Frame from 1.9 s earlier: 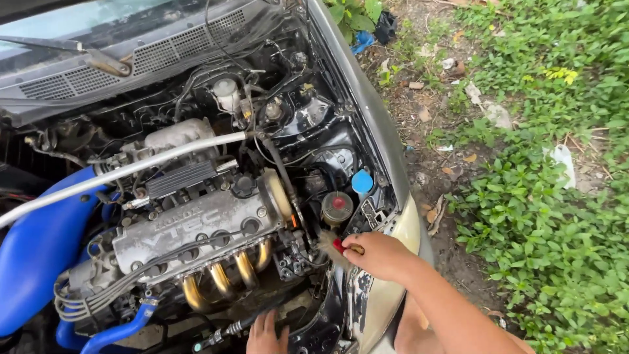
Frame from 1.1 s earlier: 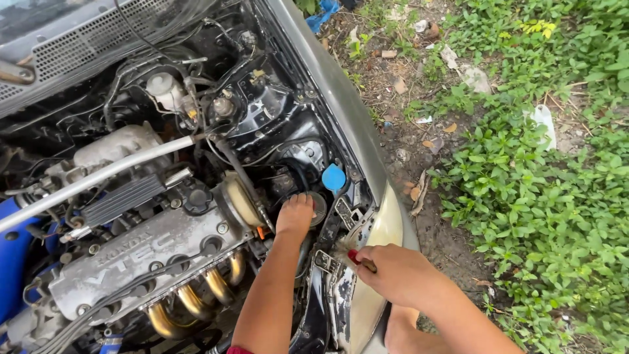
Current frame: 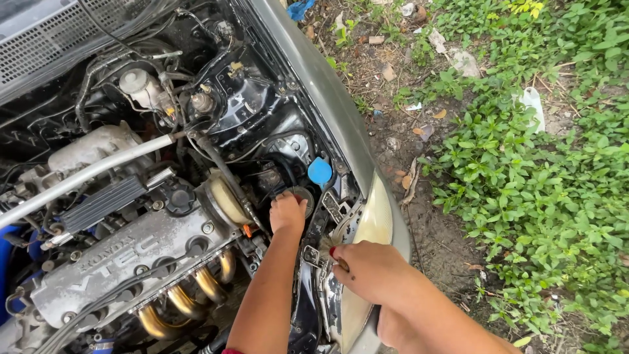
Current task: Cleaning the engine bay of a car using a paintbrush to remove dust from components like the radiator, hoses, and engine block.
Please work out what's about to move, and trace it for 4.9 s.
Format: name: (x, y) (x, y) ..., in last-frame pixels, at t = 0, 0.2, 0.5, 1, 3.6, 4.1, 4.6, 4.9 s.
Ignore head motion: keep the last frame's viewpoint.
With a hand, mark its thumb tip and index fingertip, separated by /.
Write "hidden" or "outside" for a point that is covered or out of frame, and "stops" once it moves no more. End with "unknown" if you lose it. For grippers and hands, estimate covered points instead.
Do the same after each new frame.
red-handled paintbrush: (334, 253) (339, 218) (326, 218) (328, 223) (305, 181) (292, 168) (255, 190) (251, 189)
right hand: (335, 266)/(342, 271) (343, 242)/(344, 232) (334, 246)/(334, 231) (332, 231)/(334, 230) (292, 165)/(308, 174) (286, 147)/(293, 156) (261, 177)/(255, 185) (258, 180)/(254, 185)

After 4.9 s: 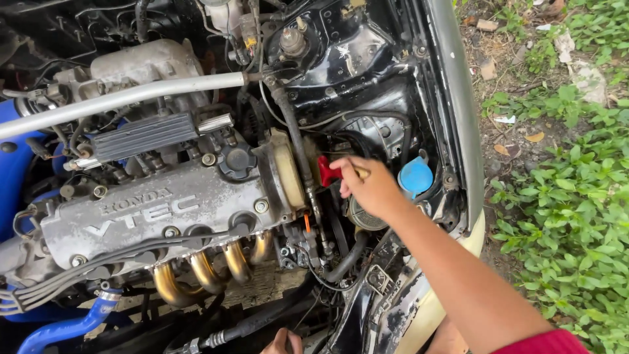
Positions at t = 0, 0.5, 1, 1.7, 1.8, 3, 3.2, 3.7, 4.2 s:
red-handled paintbrush: (328, 171) (335, 162) (332, 202) (319, 209) (320, 206) (319, 215) (322, 219) (335, 237) (362, 248)
left hand: (291, 330)/(293, 330) (292, 332)/(292, 348) (292, 331)/(294, 345) (292, 334)/(293, 344) (292, 334)/(293, 346) (290, 333)/(292, 344) (291, 333)/(293, 347) (290, 331)/(293, 345) (292, 327)/(294, 339)
right hand: (343, 163)/(331, 166) (353, 162)/(338, 160) (331, 186)/(340, 208) (319, 220)/(334, 222) (320, 212)/(340, 225) (319, 233)/(332, 229) (330, 231)/(335, 230) (346, 252)/(359, 253) (384, 276)/(369, 271)

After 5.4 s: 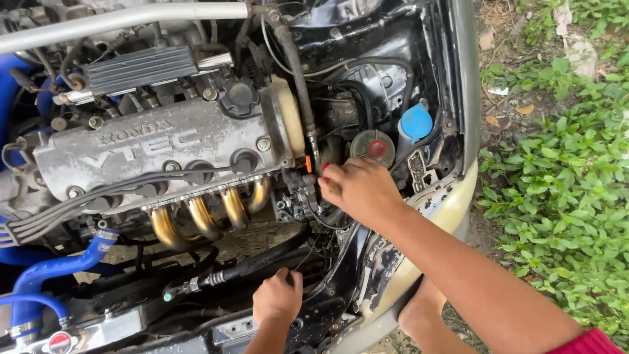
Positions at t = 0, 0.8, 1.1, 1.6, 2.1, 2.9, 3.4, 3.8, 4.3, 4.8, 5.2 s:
red-handled paintbrush: (326, 170) (312, 256) (311, 244) (310, 239) (308, 241) (333, 165) (336, 147) (363, 136) (328, 162) (336, 147) (409, 61)
left hand: (293, 272)/(293, 284) (292, 272)/(292, 287) (292, 289)/(292, 285) (295, 279)/(292, 286) (291, 273)/(291, 285) (289, 273)/(292, 284) (286, 277)/(290, 287) stops
right hand: (326, 180)/(335, 183) (314, 321)/(315, 295) (311, 281)/(304, 278) (313, 277)/(306, 276) (294, 275)/(305, 274) (337, 176)/(341, 184) (329, 138)/(344, 169) (379, 106)/(368, 126) (341, 181)/(330, 163) (334, 129)/(342, 138) (411, 75)/(416, 76)

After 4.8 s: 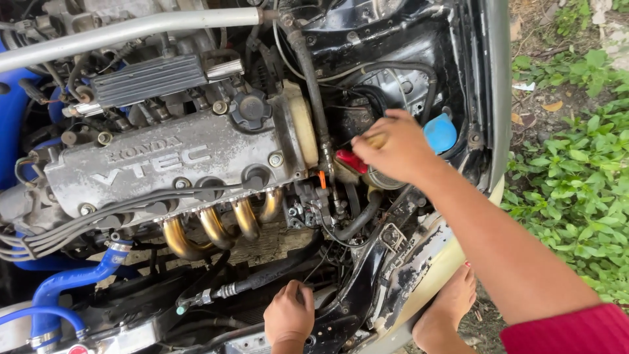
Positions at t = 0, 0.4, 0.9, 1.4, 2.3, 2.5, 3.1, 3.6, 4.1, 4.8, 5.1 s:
red-handled paintbrush: (353, 160) (435, 69) (442, 57) (409, 90) (362, 100) (365, 99) (414, 147) (398, 224) (371, 339) outside outside
left hand: (299, 288)/(305, 298) (298, 289)/(304, 298) (298, 289)/(304, 297) (296, 287)/(302, 295) (296, 287)/(301, 297) (297, 288)/(302, 296) (300, 282)/(303, 291) (302, 277)/(305, 284) (301, 286)/(298, 297) (317, 304)/(297, 280) (318, 301)/(293, 278)
right hand: (351, 142)/(359, 149) (437, 85)/(442, 84) (445, 74)/(446, 68) (411, 100)/(410, 102) (369, 125)/(360, 113) (367, 111)/(363, 112) (429, 130)/(411, 143) (407, 277)/(396, 267) outside outside outside

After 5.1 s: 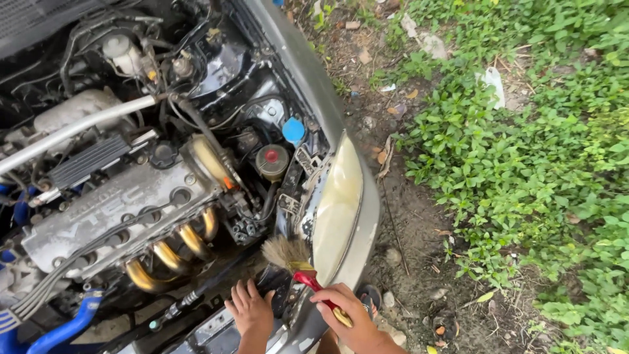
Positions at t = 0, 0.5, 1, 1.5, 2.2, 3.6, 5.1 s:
red-handled paintbrush: (308, 279) (357, 278) (351, 231) (342, 250) (294, 294) outside (219, 289)
left hand: (272, 290)/(249, 281) (300, 290)/(261, 283) (300, 263)/(261, 264) (309, 262)/(278, 260) outside outside (150, 353)/(153, 342)
right hand: (320, 304)/(311, 300) (388, 295)/(371, 295) (374, 242)/(360, 246) (367, 263)/(353, 258) (314, 299)/(302, 290) outside (222, 305)/(226, 300)

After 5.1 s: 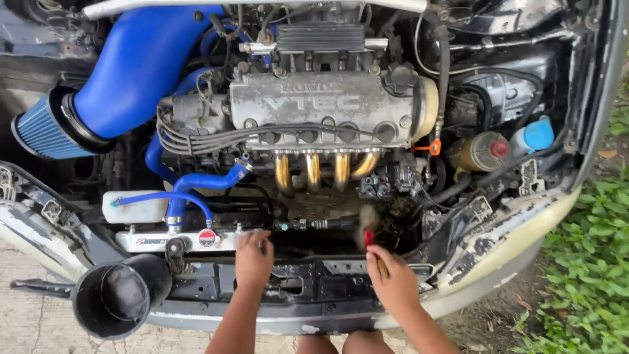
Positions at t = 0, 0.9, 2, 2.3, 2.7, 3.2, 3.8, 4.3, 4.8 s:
red-handled paintbrush: (370, 239) (345, 206) (381, 196) (378, 191) (377, 182) (379, 179) (373, 182) stops
left hand: (265, 241)/(268, 232) (301, 234)/(298, 251) (293, 244)/(295, 255) stops
right hand: (370, 257)/(367, 251) (349, 234)/(347, 219) (385, 215)/(379, 216) (378, 203)/(372, 209) (372, 196)/(373, 196) (375, 188)/(376, 192) (367, 193)/(369, 196) stops

